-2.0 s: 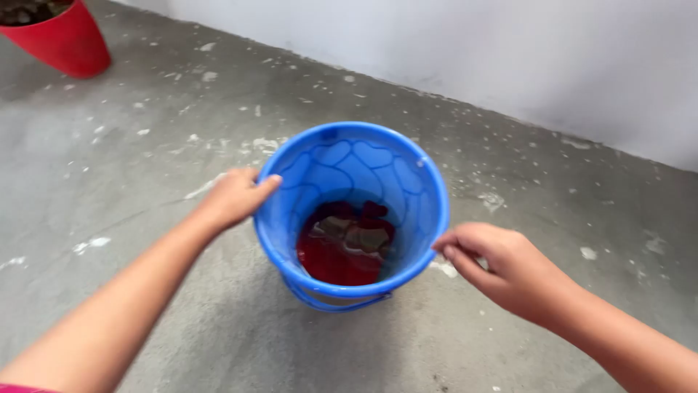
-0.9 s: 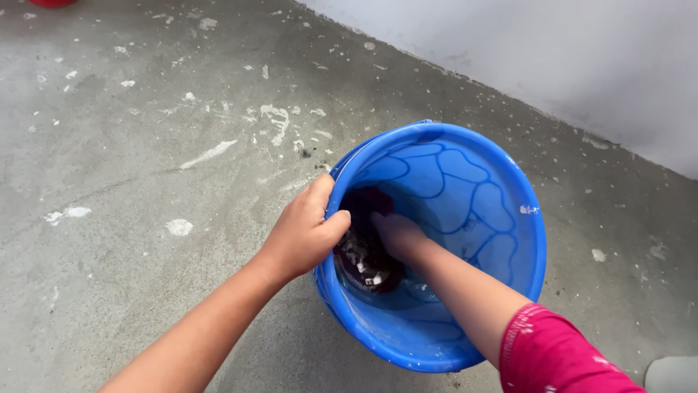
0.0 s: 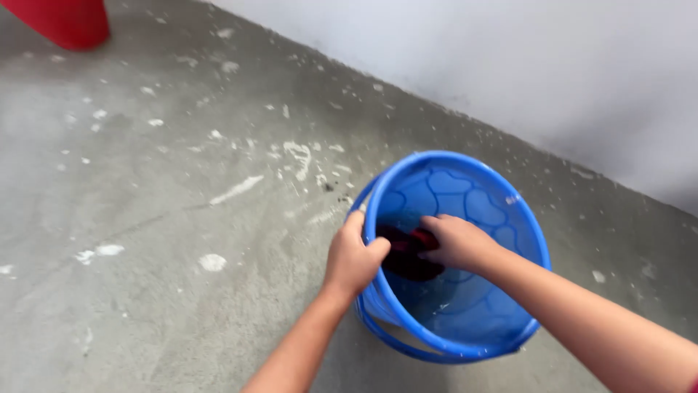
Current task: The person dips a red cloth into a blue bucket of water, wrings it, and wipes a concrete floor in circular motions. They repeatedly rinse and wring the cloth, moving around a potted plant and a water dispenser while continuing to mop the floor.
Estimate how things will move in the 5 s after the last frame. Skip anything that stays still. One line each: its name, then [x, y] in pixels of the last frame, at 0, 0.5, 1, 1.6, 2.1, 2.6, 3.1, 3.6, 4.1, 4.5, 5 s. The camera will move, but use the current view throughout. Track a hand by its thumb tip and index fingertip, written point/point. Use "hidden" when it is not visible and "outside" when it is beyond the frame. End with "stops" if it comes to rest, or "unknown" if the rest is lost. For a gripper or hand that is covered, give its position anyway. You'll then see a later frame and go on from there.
blue plastic bucket: [450, 258] [430, 245] [350, 227] [174, 212] [198, 215] [219, 241] [219, 241] hidden hidden hidden hidden
dark red cloth: [410, 252] [420, 202] [389, 151] [244, 126] [304, 140] [558, 212] [672, 304] [589, 340] [580, 262] [585, 355] [530, 264]
left hand: [383, 239]/[378, 221] [350, 240]/[344, 233] [259, 224]/[249, 220] [69, 250]/[62, 250] [87, 242]/[67, 246] [277, 224]/[278, 201] [401, 257]/[404, 253] [454, 260]/[440, 231] [453, 265]/[440, 238] [456, 261]/[444, 235] [448, 263]/[439, 238]
right hand: [423, 256]/[423, 234] [443, 191]/[435, 178] [407, 140]/[405, 122] [244, 112]/[247, 89] [322, 129]/[319, 111] [605, 208]/[585, 190] [687, 314]/[695, 297] [599, 368]/[607, 321] [561, 267]/[584, 248] [617, 384]/[615, 360] [536, 289]/[538, 255]

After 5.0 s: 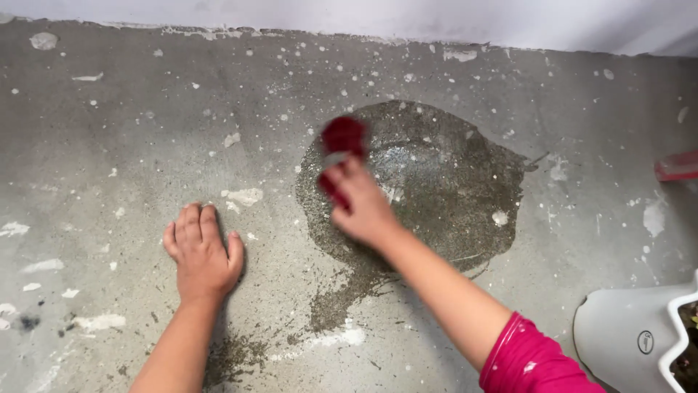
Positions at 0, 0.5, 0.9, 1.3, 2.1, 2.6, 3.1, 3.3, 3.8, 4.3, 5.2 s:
dark red cloth: [341, 158] [520, 158] [325, 82] [302, 140] [384, 61] [377, 201] [437, 250] [390, 325] [568, 227] [431, 321] [318, 333]
left hand: [233, 235]/[207, 207] [230, 234]/[206, 206] [234, 231]/[210, 202] [240, 233]/[214, 207] [253, 233]/[224, 206] [253, 232]/[224, 205] [300, 250]/[273, 223] [329, 259]/[307, 234] [334, 348]/[315, 325] [356, 348]/[343, 327] [304, 347]/[276, 318]
right hand: [340, 207]/[326, 166] [507, 187]/[526, 164] [319, 128]/[316, 94] [324, 154]/[308, 145] [373, 100]/[374, 63] [406, 238]/[392, 206] [441, 299]/[432, 268] [429, 367]/[406, 344] [541, 254]/[546, 232] [465, 337]/[451, 321] [363, 378]/[337, 327]

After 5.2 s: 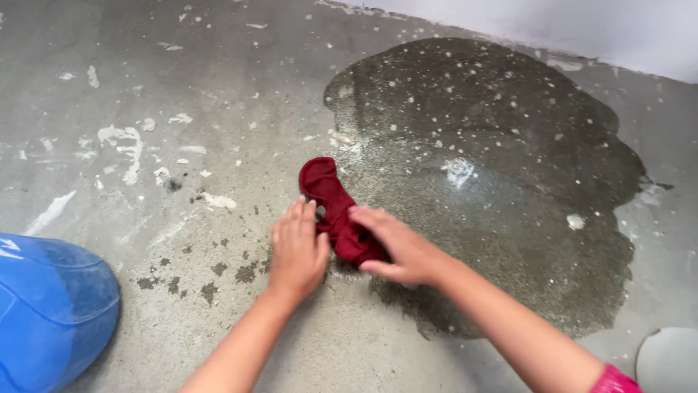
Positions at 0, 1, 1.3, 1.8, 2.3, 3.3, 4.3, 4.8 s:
dark red cloth: [337, 213] [253, 145] [249, 143] [302, 159] [182, 167] [270, 114] [220, 102] [330, 98]
left hand: [323, 234]/[309, 201] [268, 174]/[236, 143] [259, 172]/[236, 142] [300, 196]/[312, 169] [203, 159]/[235, 186] [315, 116]/[309, 108] [186, 134]/[184, 87] [331, 119]/[328, 102]
right hand: [363, 267]/[354, 215] [357, 137]/[373, 101] [355, 132]/[366, 100] [359, 130]/[364, 100] [361, 130]/[368, 98] [364, 134]/[368, 105] [369, 139]/[373, 111] [368, 147]/[375, 115]

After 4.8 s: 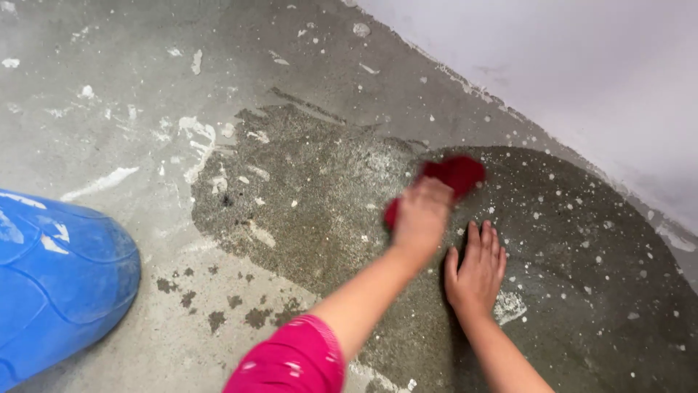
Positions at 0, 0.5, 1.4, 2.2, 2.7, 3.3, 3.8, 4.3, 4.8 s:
dark red cloth: [442, 186] [271, 93] [352, 73] [535, 194] [417, 103] [246, 150] [384, 274] [386, 295] [274, 277]
left hand: [433, 205]/[437, 187] [271, 122]/[269, 78] [337, 103]/[349, 64] [536, 231]/[571, 219] [401, 122]/[407, 107] [248, 179]/[246, 144] [395, 322]/[407, 283] [91, 318]/outside [52, 276]/outside
right hand: [454, 250]/[476, 224] [457, 254]/[482, 227] [458, 256]/[482, 228] [440, 260]/[472, 231] [461, 258]/[481, 233] [459, 257]/[483, 231] [461, 242]/[493, 221] [373, 282]/[395, 245] [247, 296]/[262, 262]

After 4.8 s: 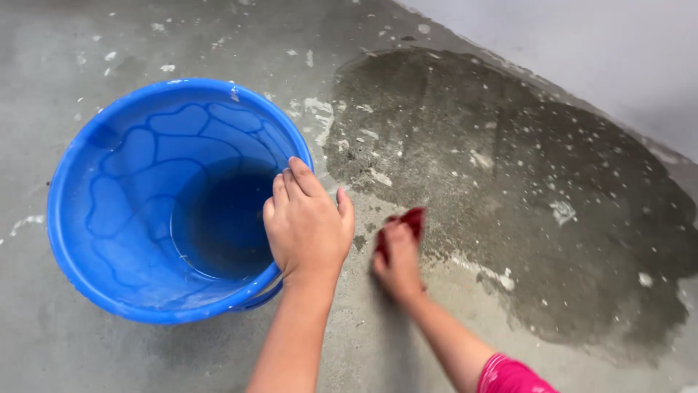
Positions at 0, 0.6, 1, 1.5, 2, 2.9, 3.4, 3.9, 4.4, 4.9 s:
dark red cloth: [400, 233] [377, 265] [452, 191] [326, 262] [361, 194] [385, 350] [405, 331] [484, 313] [506, 347] [525, 356]
left hand: [340, 190]/[290, 159] [372, 297]/[365, 287] [357, 309]/[354, 291] [364, 304]/[352, 302] [351, 302]/[344, 292] [430, 289]/[425, 279] [444, 326]/[438, 312] [494, 343]/[487, 330] [543, 348]/[536, 338] [543, 357]/[537, 346]
right hand: [378, 252]/[389, 222] [351, 294]/[354, 263] [429, 178]/[463, 173] [328, 299]/[319, 279] [345, 212]/[344, 207] [355, 378]/[351, 349] [405, 359]/[396, 329] [467, 339]/[480, 305] [510, 381]/[525, 343] [493, 384]/[517, 344]

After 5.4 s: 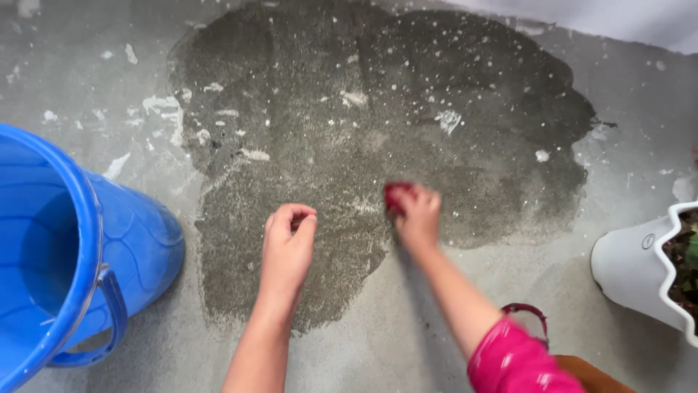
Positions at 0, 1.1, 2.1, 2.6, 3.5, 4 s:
dark red cloth: [398, 199] [514, 201] [462, 242] [541, 255] [455, 220] hidden
left hand: [311, 218]/[311, 212] [400, 232]/[394, 227] [410, 239]/[403, 234] [401, 236]/[396, 230] [344, 232]/[338, 224] [330, 214]/[325, 205]
right hand: [399, 214]/[392, 196] [505, 209]/[504, 197] [467, 234]/[467, 242] [520, 251]/[545, 242] [451, 223]/[471, 196] [315, 241]/[317, 226]

